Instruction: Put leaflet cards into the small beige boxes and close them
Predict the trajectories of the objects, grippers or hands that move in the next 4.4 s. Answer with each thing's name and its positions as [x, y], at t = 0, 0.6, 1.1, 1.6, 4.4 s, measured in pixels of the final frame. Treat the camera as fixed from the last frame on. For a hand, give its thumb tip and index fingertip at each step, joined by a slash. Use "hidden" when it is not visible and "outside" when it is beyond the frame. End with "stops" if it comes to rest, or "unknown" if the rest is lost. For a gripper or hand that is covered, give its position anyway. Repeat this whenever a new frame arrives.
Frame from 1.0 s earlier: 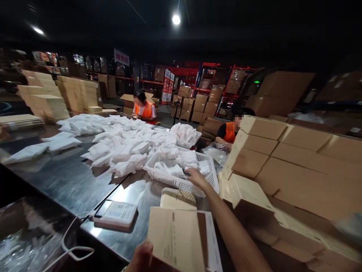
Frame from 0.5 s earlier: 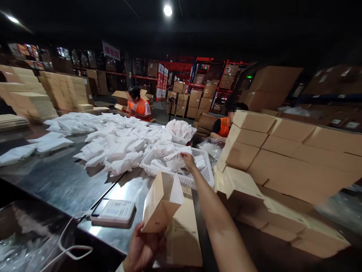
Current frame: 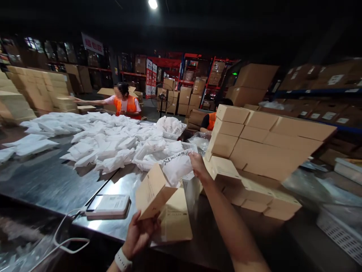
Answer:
small beige cardboard box: [154, 193] [183, 203] [180, 207] [173, 215] [171, 221]
white printed pouch: [177, 166] [198, 176] [193, 190] hidden hidden
left hand: [144, 210]/[150, 207] [149, 208]/[159, 196] [165, 217]/[146, 193] [167, 209]/[154, 186] [165, 208]/[169, 202]
right hand: [184, 149]/[184, 157] [216, 179]/[214, 173] [187, 212]/[205, 192] [186, 212]/[195, 196] [228, 271]/[225, 252]

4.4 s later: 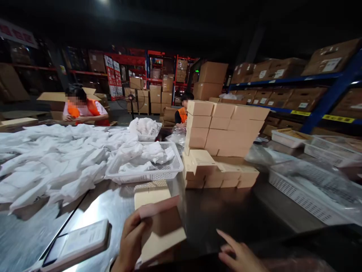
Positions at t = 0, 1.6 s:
left hand: [152, 220]/[155, 210] [162, 226]/[167, 217]
right hand: [220, 251]/[215, 233] [168, 230]/[166, 222]

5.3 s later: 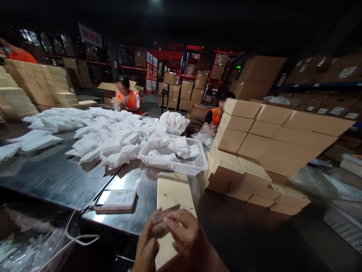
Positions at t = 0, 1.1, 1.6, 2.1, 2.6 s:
small beige cardboard box: [169, 243] [184, 257] [186, 262] [182, 264] [179, 265]
right hand: [175, 220]/[166, 216] [182, 222]/[176, 225] [189, 220]/[185, 227] unknown

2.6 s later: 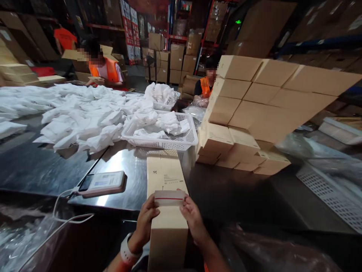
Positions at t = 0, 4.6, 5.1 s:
small beige cardboard box: [165, 175] [186, 178] [176, 190]
left hand: [159, 210]/[165, 196] [170, 198]/[144, 169] [168, 202]/[170, 182]

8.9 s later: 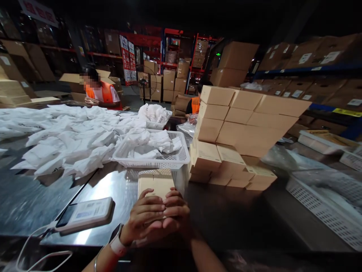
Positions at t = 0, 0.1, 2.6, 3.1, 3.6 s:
small beige cardboard box: [158, 221] [158, 221] [169, 249] [171, 270] outside
left hand: [158, 223]/[166, 214] [159, 224]/[166, 214] [157, 223]/[164, 216] [161, 244]/[161, 226] [169, 246]/[169, 221]

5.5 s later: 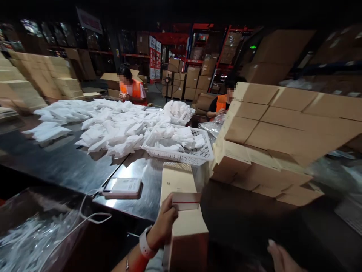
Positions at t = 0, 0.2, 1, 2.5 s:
small beige cardboard box: [188, 234] [190, 240] [189, 251] [189, 236]
left hand: [176, 214]/[182, 206] [181, 214]/[185, 189] [182, 268]/[186, 232] [184, 246]/[189, 234]
right hand: [268, 240]/[274, 247] [257, 260]/[265, 263] [200, 261]/[195, 238] [193, 237]/[194, 242]

